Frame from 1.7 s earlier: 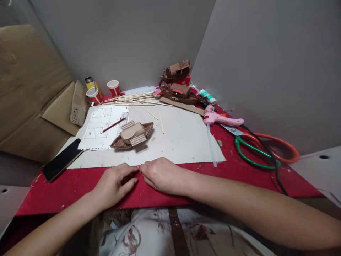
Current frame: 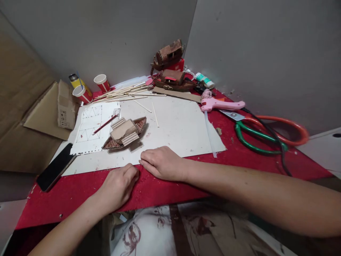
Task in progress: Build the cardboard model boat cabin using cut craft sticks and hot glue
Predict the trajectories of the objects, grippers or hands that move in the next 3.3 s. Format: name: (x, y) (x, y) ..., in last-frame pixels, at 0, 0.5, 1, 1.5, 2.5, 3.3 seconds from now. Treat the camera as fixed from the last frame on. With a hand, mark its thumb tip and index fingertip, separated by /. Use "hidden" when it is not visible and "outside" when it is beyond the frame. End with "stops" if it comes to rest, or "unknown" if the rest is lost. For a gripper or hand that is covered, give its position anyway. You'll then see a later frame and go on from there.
cardboard model boat with craft-stick cabin: (126, 134) (126, 134) (126, 134) (126, 134) (126, 134) (139, 139)
left hand: (133, 178)/(137, 184) (133, 174)/(136, 174) (116, 202)/(116, 213) (80, 232)/(70, 249) (91, 155)/(91, 148) (119, 145)/(123, 139)
right hand: (141, 162)/(145, 165) (141, 163)/(146, 166) (141, 163)/(146, 167) outside (174, 156)/(164, 147) (151, 119)/(152, 129)

